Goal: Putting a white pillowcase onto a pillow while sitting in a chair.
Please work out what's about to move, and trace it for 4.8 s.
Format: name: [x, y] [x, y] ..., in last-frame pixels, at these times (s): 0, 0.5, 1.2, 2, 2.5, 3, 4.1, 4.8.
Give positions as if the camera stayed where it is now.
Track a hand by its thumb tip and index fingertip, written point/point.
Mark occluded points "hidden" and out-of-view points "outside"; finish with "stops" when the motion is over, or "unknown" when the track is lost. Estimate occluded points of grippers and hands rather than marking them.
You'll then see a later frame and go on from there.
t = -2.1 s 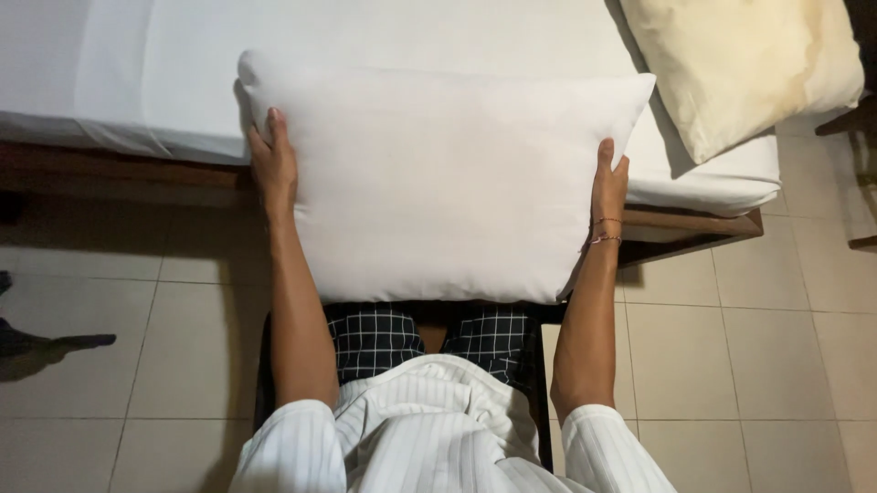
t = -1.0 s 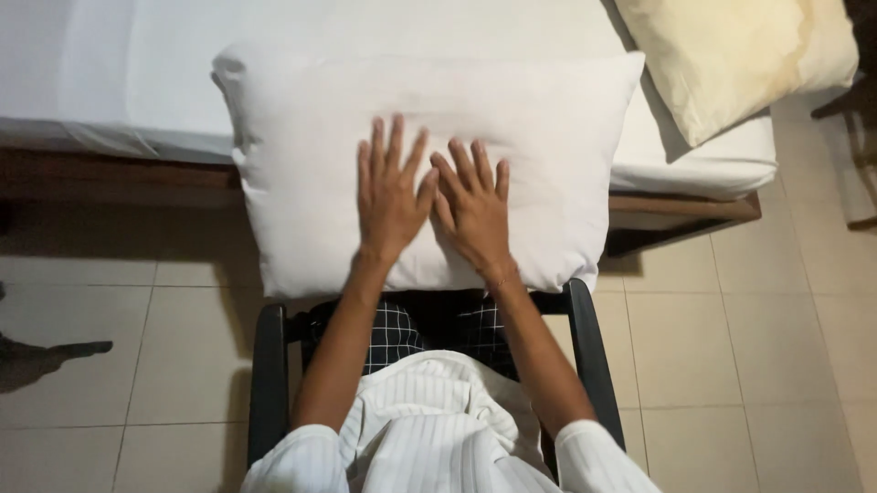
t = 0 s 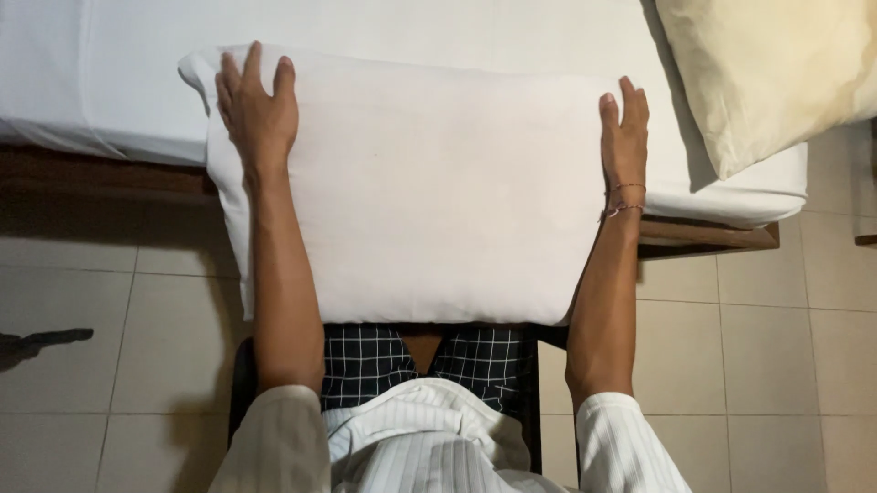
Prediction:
pillow in white pillowcase: [425, 192] [437, 202] [476, 218] [446, 229] [418, 194] [421, 191] [419, 207] [427, 178]
left hand: [290, 65]/[261, 45] [275, 72]/[236, 83] outside [233, 172]/[237, 173] [182, 170]/[190, 184] [188, 187]/[170, 191] [355, 208]/[329, 151] [370, 101]/[332, 59]
right hand: [602, 94]/[620, 80] [628, 127]/[637, 136] [737, 237]/[660, 194] [631, 240]/[644, 210] [615, 189]/[643, 173] [630, 166]/[641, 156] [430, 239]/[442, 188] [516, 118]/[536, 80]

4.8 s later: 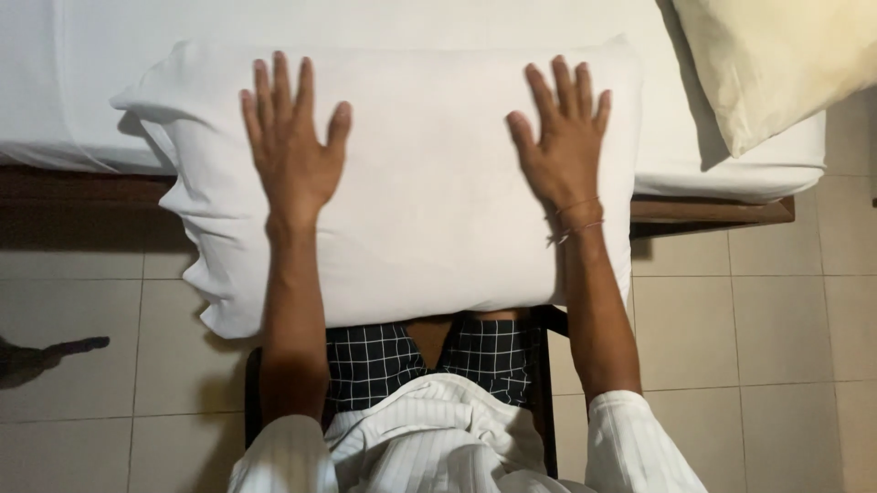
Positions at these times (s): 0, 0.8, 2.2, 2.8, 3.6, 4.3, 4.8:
pillow in white pillowcase: [418, 181] [420, 182] [413, 199] [412, 204] [400, 209] [414, 231] [413, 213]
left hand: [351, 104]/[308, 59] [200, 80]/[222, 110] [260, 228]/[199, 210] [221, 267]/[191, 250] [386, 256]/[319, 223] [381, 256]/[330, 224] [426, 203]/[379, 151]
right hand: [509, 112]/[529, 67] [638, 106]/[638, 102] [571, 214]/[608, 183] [623, 233]/[642, 217] [480, 238]/[514, 204] [547, 237]/[563, 208] [439, 222]/[457, 169]

